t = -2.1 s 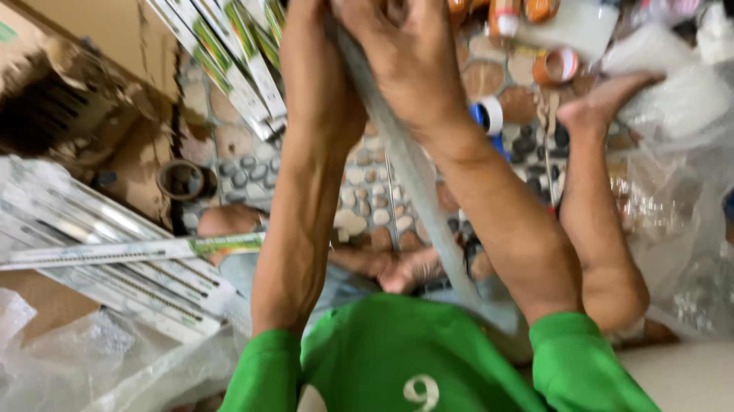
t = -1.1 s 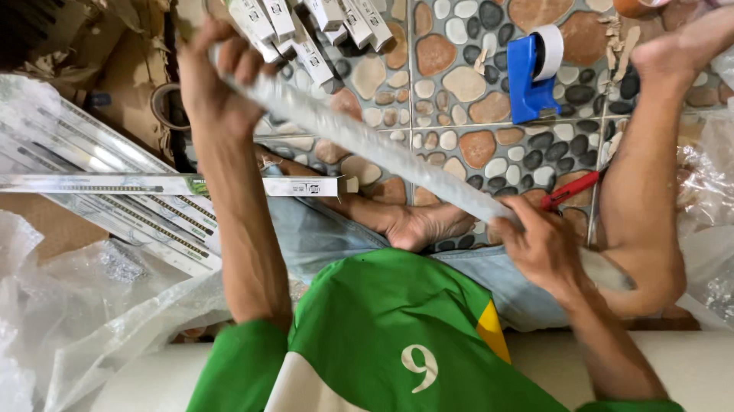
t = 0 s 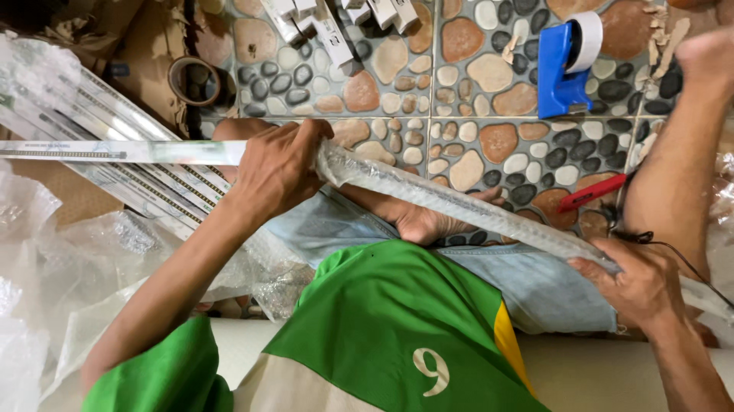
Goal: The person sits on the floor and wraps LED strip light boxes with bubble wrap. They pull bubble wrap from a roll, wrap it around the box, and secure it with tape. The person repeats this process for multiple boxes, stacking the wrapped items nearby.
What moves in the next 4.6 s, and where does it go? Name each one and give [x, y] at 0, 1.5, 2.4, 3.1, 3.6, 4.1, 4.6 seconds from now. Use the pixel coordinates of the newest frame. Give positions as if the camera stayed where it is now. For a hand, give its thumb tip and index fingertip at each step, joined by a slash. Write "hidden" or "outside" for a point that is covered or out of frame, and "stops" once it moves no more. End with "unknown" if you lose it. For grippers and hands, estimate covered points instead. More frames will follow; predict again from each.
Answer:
bubble-wrapped LED light bar with black cord: [493, 217] [375, 99] [412, 180] [454, 200] [452, 202] [451, 205] [456, 194]
long white and green LED box: [115, 151] hidden [168, 160] [202, 161] [212, 150] [197, 146] [201, 147]
left hand: [314, 176]/[324, 142] [256, 109]/[261, 88] [355, 201]/[347, 180] [404, 220]/[401, 194] [398, 219]/[414, 187] [409, 186]/[410, 183] [409, 176]/[395, 179]
right hand: [574, 269]/[592, 254] [605, 227]/[599, 219] [506, 173]/[502, 173] [477, 195]/[466, 195] [461, 202]/[460, 193] [437, 220]/[456, 189] [487, 185]/[479, 184]

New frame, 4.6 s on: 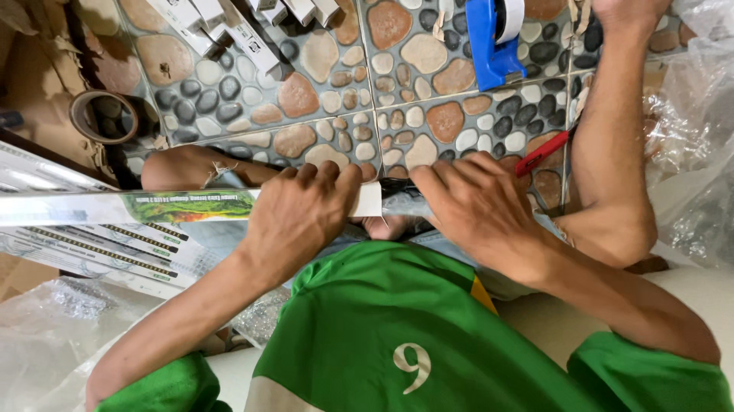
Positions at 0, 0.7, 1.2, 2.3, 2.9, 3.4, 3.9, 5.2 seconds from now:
bubble-wrapped LED light bar with black cord: [404, 200] [410, 225] [396, 223] hidden hidden hidden hidden hidden
long white and green LED box: [115, 207] [121, 174] [127, 185] [134, 198] [145, 180] [139, 188] [132, 176] [121, 185]
left hand: [354, 190]/[340, 195] [339, 192]/[357, 190] [340, 218]/[352, 208] [375, 250]/[375, 251] [358, 205]/[363, 210] [369, 283]/[380, 252] [400, 292]/[369, 223] [416, 277]/[365, 254]
right hand: [432, 186]/[425, 187] [421, 277]/[400, 200] [414, 243]/[403, 227] [355, 268]/[346, 273] [443, 244]/[419, 224] [392, 265]/[393, 264] [399, 249]/[408, 211] [393, 252]/[384, 219]

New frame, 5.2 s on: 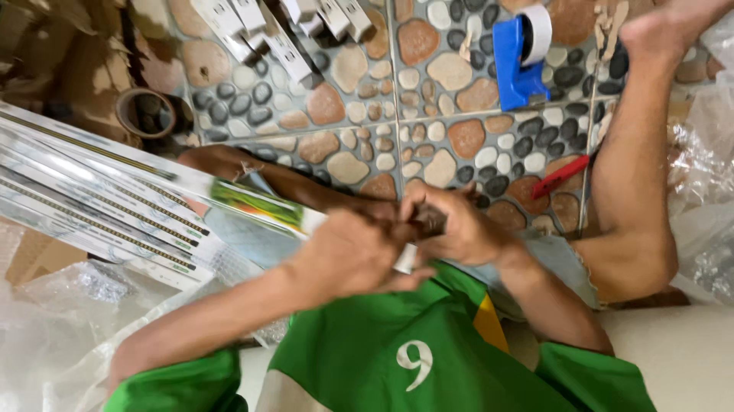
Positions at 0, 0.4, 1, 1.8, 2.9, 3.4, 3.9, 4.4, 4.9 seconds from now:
long white and green LED box: [166, 174] [315, 134] [275, 12] outside hidden hidden hidden hidden hidden
long white and green LED box: hidden hidden [39, 184] [156, 219] [191, 167] [185, 182] [191, 184] [199, 178] [192, 174]
left hand: [434, 283]/[384, 257] [503, 311]/[496, 304] [180, 196]/[161, 205] [330, 239]/[318, 237] [325, 170]/[321, 151] [303, 204]/[299, 182] [293, 201]/[291, 191] [299, 200]/[287, 187] [303, 204]/[294, 185]
right hand: [414, 256]/[406, 224] [427, 268]/[417, 250] [274, 22]/outside [306, 257]/[291, 215] [457, 162]/[454, 136] [437, 195]/[417, 182] [431, 200]/[419, 194] [414, 229]/[426, 205] [417, 213]/[424, 222]

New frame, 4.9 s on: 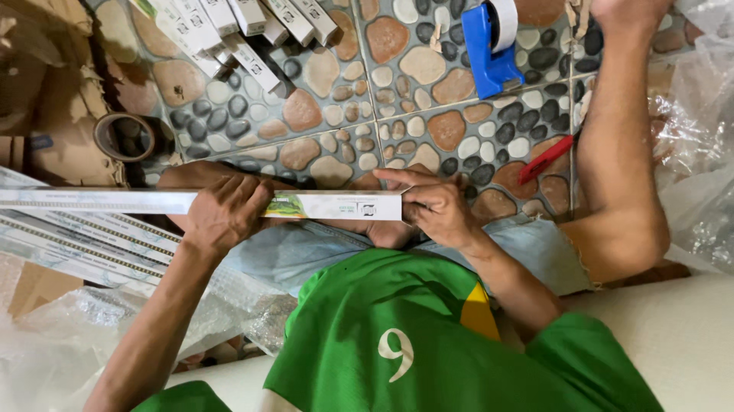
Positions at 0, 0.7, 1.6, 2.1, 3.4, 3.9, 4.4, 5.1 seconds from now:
long white and green LED box: [138, 203] [136, 200] [187, 102] [250, 121] stops
black LED light bar with cord: hidden [479, 160] [406, 5] outside [489, 98] stops
pair of long white and green LED boxes: [75, 227] [75, 227] [75, 227] [75, 227] [280, 172] [330, 107] [278, 123] [232, 224]
left hand: [282, 214]/[270, 197] [261, 187]/[260, 184] [369, 133]/[378, 122] [181, 188]/[181, 202] [173, 170]/[179, 143] unknown
right hand: [390, 214]/[400, 222] [721, 161]/[720, 155] [432, 58]/[448, 56] [417, 53]/[421, 21] [483, 202]/[471, 173] [365, 252]/[371, 203] [577, 129]/[559, 116] [443, 204]/[439, 178]

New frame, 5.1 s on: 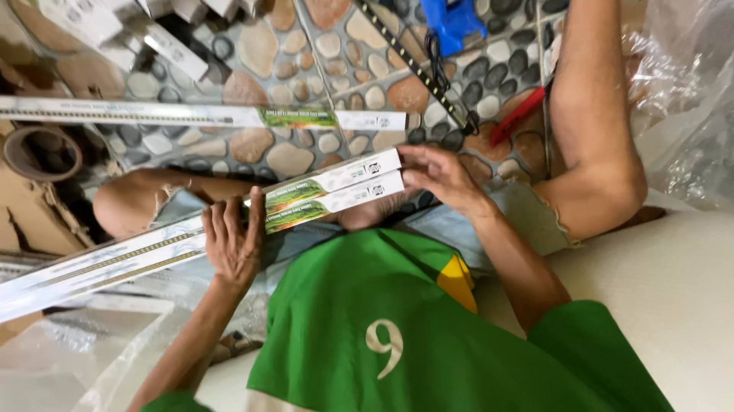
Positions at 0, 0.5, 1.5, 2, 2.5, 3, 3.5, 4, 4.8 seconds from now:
pair of long white and green LED boxes: [183, 238] [178, 250] [174, 249] [172, 252] [175, 254] [173, 252] [171, 253] [186, 249] [191, 258]
left hand: [255, 216]/[258, 196] [252, 229]/[252, 212] [237, 243]/[249, 217] [238, 246]/[245, 216] [244, 241]/[253, 216] [243, 237]/[251, 217] [276, 244]/[247, 218] [290, 248]/[241, 212] [269, 242]/[247, 217]
right hand: [408, 187]/[401, 158] [405, 192]/[397, 177] [411, 210]/[396, 188] [408, 203]/[399, 198] [399, 211]/[388, 190] [399, 224]/[383, 196] [396, 231]/[407, 212] [407, 207]/[413, 196] [405, 205]/[413, 186]

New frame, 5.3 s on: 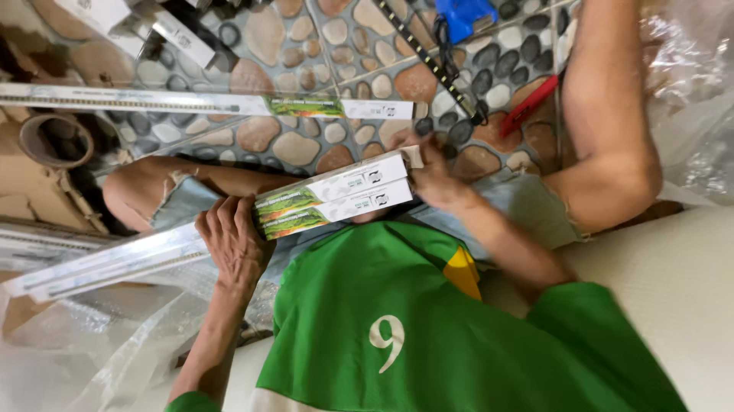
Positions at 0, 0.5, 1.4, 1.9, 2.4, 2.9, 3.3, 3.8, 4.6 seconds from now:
pair of long white and green LED boxes: [201, 237] [195, 234] [135, 245] [86, 234] [75, 215] [70, 216] [73, 217] [71, 213] [77, 201]
left hand: [265, 219]/[251, 199] [263, 230]/[242, 206] [197, 214]/[210, 199] [128, 201]/[126, 179] [109, 188]/[113, 175] [89, 193]/[105, 162] [112, 187]/[109, 171] [112, 184]/[122, 162] [106, 192]/[116, 172]
right hand: [408, 164]/[400, 142] [384, 137]/[377, 147] [369, 137]/[365, 141] [350, 121]/[343, 125] [317, 145]/[315, 139] [305, 150]/[306, 140] [310, 124]/[307, 136] [286, 139]/[293, 141] [374, 147]/[376, 102]

